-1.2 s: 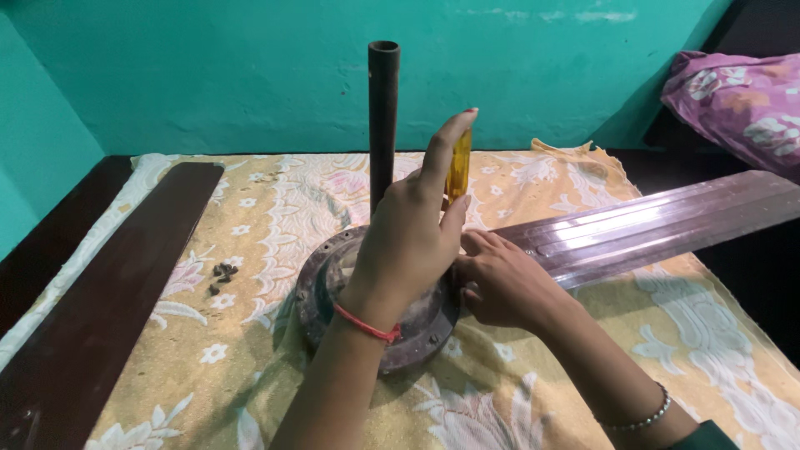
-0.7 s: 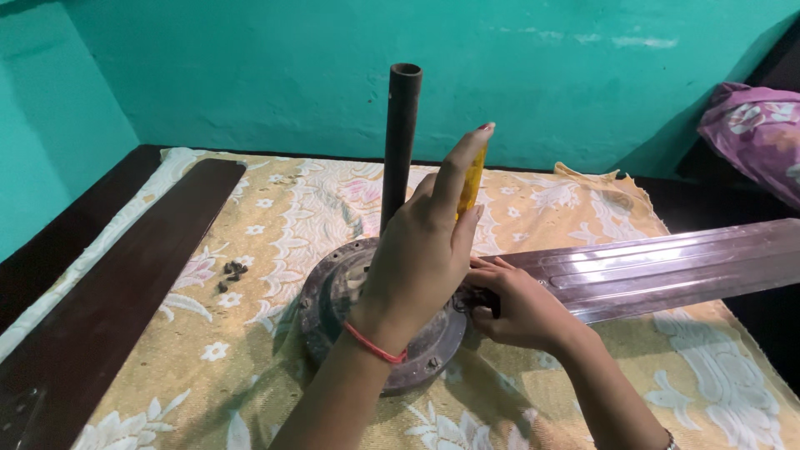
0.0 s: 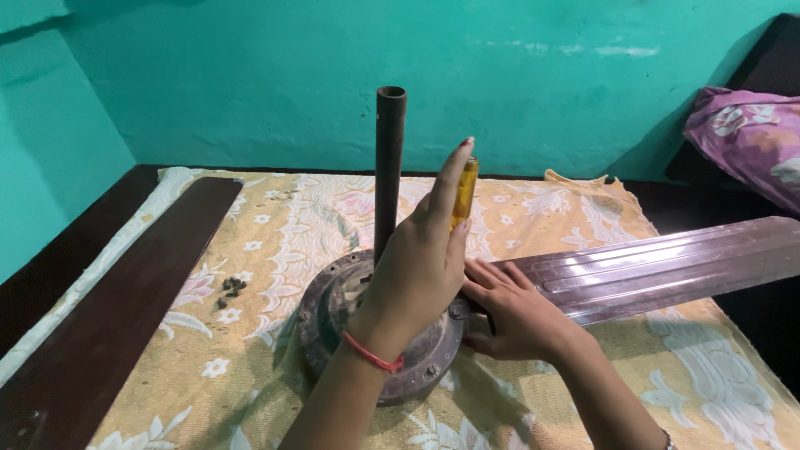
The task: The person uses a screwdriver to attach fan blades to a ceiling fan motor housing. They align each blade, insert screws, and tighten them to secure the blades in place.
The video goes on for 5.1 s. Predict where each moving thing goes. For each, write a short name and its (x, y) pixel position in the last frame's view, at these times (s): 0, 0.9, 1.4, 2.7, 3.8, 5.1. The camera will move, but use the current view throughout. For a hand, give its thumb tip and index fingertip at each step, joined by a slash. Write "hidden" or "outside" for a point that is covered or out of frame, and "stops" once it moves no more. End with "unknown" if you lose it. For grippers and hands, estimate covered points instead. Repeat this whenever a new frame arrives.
left hand: (467, 220)/(463, 139) (484, 229)/(476, 147) (466, 221)/(464, 144) (483, 223)/(484, 147) (478, 223)/(478, 150) (476, 194)/(487, 153)
right hand: (466, 344)/(446, 268) (488, 366)/(466, 272) (486, 364)/(467, 271) (487, 363)/(464, 272) (486, 363)/(466, 273) (481, 357)/(463, 267)

